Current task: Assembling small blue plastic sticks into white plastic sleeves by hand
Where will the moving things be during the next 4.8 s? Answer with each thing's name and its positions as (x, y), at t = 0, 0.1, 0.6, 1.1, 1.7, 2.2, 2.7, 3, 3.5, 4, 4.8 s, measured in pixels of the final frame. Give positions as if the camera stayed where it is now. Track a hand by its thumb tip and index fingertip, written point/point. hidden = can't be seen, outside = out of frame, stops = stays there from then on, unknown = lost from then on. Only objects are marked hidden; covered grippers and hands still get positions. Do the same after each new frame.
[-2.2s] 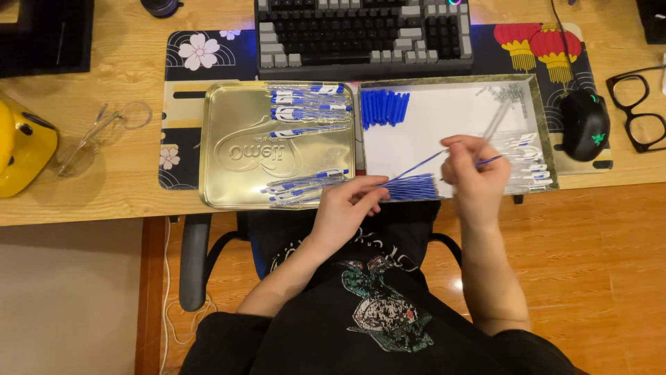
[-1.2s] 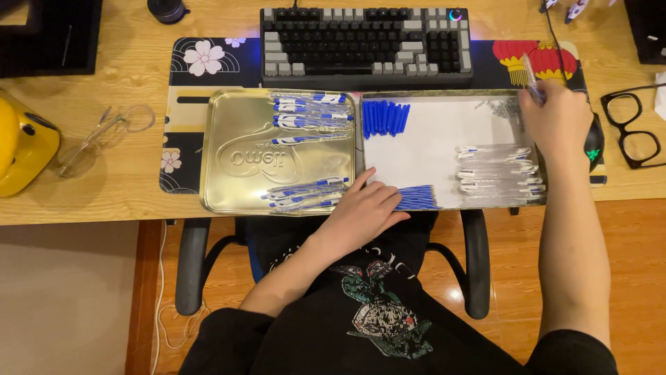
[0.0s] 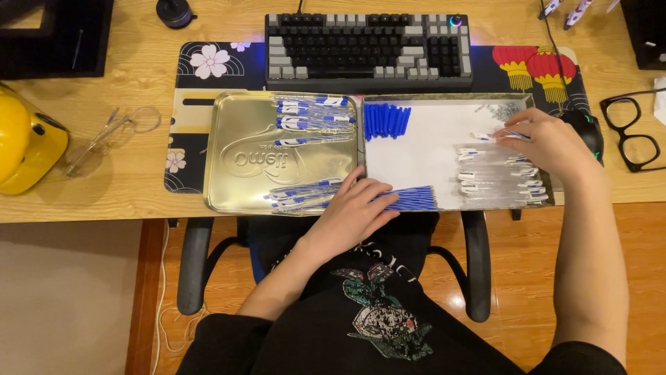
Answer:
thin blue ink refill: (517, 135) (516, 138) (502, 136) (518, 125) (482, 155) (381, 209) (382, 216) (386, 211) (411, 197) (440, 207) (383, 137)
clear pen barrel with white clip: (502, 138) (495, 147) (492, 148) (492, 148) hidden hidden hidden hidden hidden hidden hidden
clear pen barrel with white clip: (313, 141) (313, 141) (313, 141) (313, 137) (293, 156) (347, 180) (345, 177) (344, 177) (357, 189) (380, 205) (379, 204)
blue plastic pen plunger: hidden hidden hidden hidden hidden hidden hidden hidden hidden (399, 198) (377, 122)
left hand: (396, 217)/(398, 199) (395, 216)/(397, 199) (345, 177)/(347, 159) (291, 157)/(283, 140) (276, 145)/(279, 143) (344, 180)/(358, 163) (339, 175)/(346, 161) (336, 174)/(336, 159) (361, 196)/(360, 178) (388, 214)/(381, 200) (379, 206)/(390, 205)
right hand: (502, 141)/(498, 139) (496, 144)/(496, 144) (478, 143)/(488, 148) (498, 127)/(502, 129) (473, 142)/(455, 139) (385, 216)/(369, 201) (372, 211)/(361, 195) (376, 207)/(363, 197) (423, 191)/(390, 194) (401, 192)/(397, 189) (400, 129)/(385, 121)

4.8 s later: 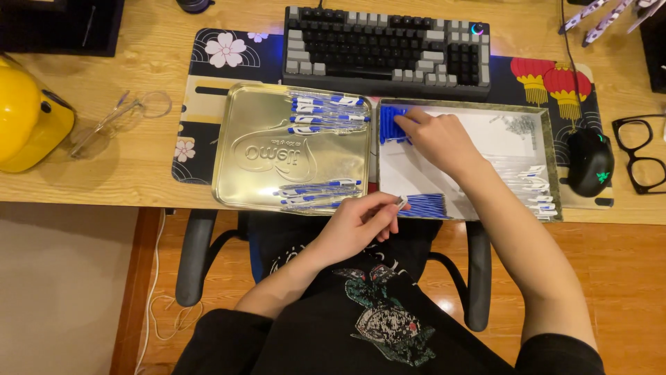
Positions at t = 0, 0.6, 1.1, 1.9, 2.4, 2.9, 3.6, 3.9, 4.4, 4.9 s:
thin blue ink refill: (398, 139) (432, 217) (504, 183) (539, 175) (542, 114) (558, 136) (559, 150) (536, 137) (512, 135) (557, 106)
clear pen barrel with white clip: (393, 206) (393, 193) (464, 166) (527, 149) (535, 103) (535, 118) (507, 156) (507, 156) hidden hidden
thin blue ink refill: hidden hidden (406, 191) (411, 187) (420, 193) hidden hidden hidden hidden hidden
left hand: (394, 207)/(404, 207) (376, 186)/(379, 171) (393, 201)/(398, 191) (399, 198)/(396, 191) (413, 193)/(407, 192) (417, 201)/(408, 198) (345, 184)/(341, 168) (346, 184)/(343, 169) (342, 182)/(340, 171) (340, 178)/(339, 168)
right hand: (416, 131)/(401, 122) (414, 224)/(404, 197) (456, 168)/(454, 161) (494, 148)/(489, 148) (530, 119)/(557, 133) (544, 138)/(534, 128) (541, 151)/(534, 151) (531, 147)/(530, 155) (492, 141)/(500, 142) (549, 111)/(570, 132)

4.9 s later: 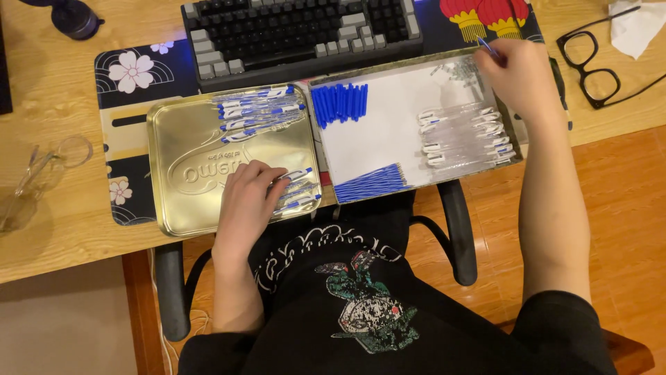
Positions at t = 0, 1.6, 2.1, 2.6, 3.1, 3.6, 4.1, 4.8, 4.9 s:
thin blue ink refill: (489, 49) (429, 172) (413, 175) (396, 179) (378, 183) (361, 203) (362, 208) (391, 210) (396, 206)
clear pen barrel with white clip: (263, 131) (295, 176) (295, 170) (294, 164) (294, 160) (313, 173) (316, 188) (342, 209) (339, 208)
left hand: (287, 182)/(285, 172) (287, 171)/(330, 146) (373, 180)/(359, 230) (375, 200)/(376, 232) (289, 160)/(287, 141) (315, 177)/(305, 158) (324, 194)/(306, 177) (351, 212)/(341, 201) (350, 211)/(341, 200)
right hand: (483, 56)/(507, 74) (448, 227)/(428, 202) unknown

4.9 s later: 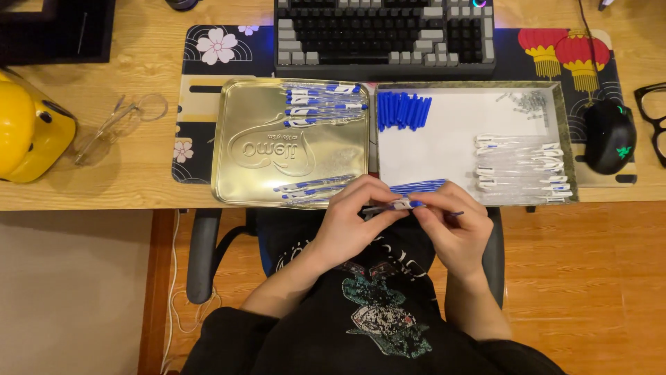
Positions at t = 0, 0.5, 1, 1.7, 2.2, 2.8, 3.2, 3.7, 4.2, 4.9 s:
thin blue ink refill: (453, 215) (506, 131) (392, 108) (426, 136) (459, 161) (529, 127) (481, 147) (562, 91) (567, 93) (570, 156)
clear pen barrel with white clip: (387, 207) (395, 199) (398, 200) (371, 185) (424, 155) (499, 113) (466, 136) (562, 78) (560, 78) (541, 158)
blue plastic pen plunger: (416, 204) (447, 124) (389, 113) hidden hidden hidden hidden hidden hidden hidden
thin blue ink refill: hidden hidden hidden hidden hidden (412, 161) (412, 160) (426, 177) (422, 179) hidden
left hand: (403, 210)/(398, 198) (402, 211)/(403, 201) (402, 212)/(402, 198) (363, 178)/(358, 152) (391, 193)/(391, 182) (388, 188)/(393, 184) (389, 185)/(394, 182) (401, 180)/(400, 176) (411, 190)/(394, 178) (418, 213)/(411, 193)
right hand: (411, 203)/(411, 194) (458, 128)/(454, 121) (398, 114)/(394, 106) (388, 192)/(375, 170) (414, 165)/(415, 158) (491, 118)/(482, 117) (438, 144)/(434, 144) (557, 101)/(571, 122) (551, 94)/(572, 122) (548, 163)/(546, 157)

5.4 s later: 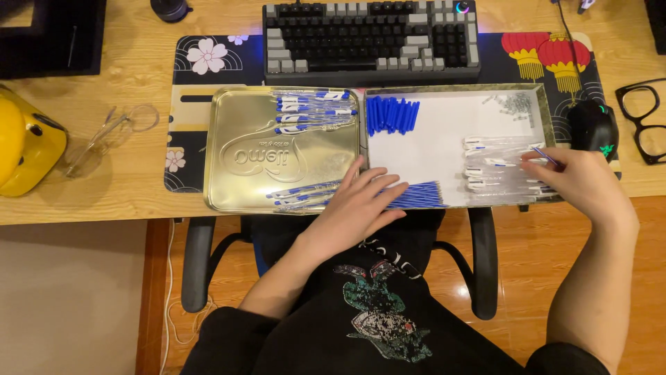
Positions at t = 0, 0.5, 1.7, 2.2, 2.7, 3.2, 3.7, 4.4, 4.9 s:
thin blue ink refill: (545, 156) (537, 155) (569, 151) (482, 199) (414, 239) (398, 229) (412, 205) (465, 216) (489, 167)
clear pen barrel with white clip: (517, 162) (503, 161) hidden hidden hidden hidden hidden hidden hidden
clear pen barrel with white clip: (314, 128) (314, 128) (306, 143) (312, 171) (355, 188) (352, 185) (367, 199) (399, 217) (397, 217)
blue plastic pen plunger: hidden hidden hidden hidden hidden hidden hidden (422, 205) (428, 151)
left hand: (401, 216)/(405, 186) (292, 162)/(281, 140) (284, 149)/(277, 129) (323, 175)/(321, 161) (348, 183)/(365, 174) (355, 188)/(355, 171) (371, 201)/(366, 185) (400, 221)/(401, 209) (393, 217)/(404, 214)
right hand: (527, 166)/(526, 165) (524, 165)/(519, 165) (553, 148)/(538, 181) (477, 190)/(447, 182) (398, 232)/(380, 215) (384, 217)/(371, 202) (403, 197)/(378, 201) (429, 197)/(422, 193) (443, 149)/(441, 142)

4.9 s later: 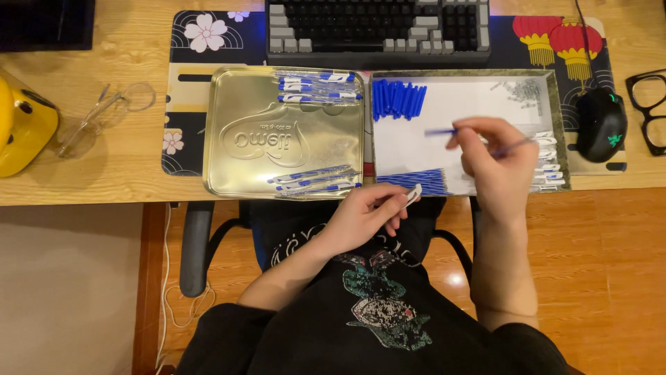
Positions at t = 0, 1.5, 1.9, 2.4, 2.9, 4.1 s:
thin blue ink refill: (505, 150) hidden (486, 141) (494, 146) (560, 91) (549, 151)
clear pen barrel with white clip: (406, 200) (407, 169) (437, 143) (454, 126) (554, 66) (522, 167)
thin blue ink refill: hidden hidden hidden (392, 169) (428, 157) hidden
small metal spring: hidden hidden hidden (398, 161) (504, 90) hidden
left hand: (401, 200)/(412, 197) (375, 170)/(377, 155) (397, 189)/(402, 174) (391, 180)/(400, 171) (430, 164)/(440, 152) (426, 184)/(422, 164)
right hand: (457, 130)/(455, 123) (431, 183)/(422, 159) (437, 144)/(436, 132) (457, 134)/(446, 133) (508, 92)/(509, 93) (537, 170)/(537, 161)

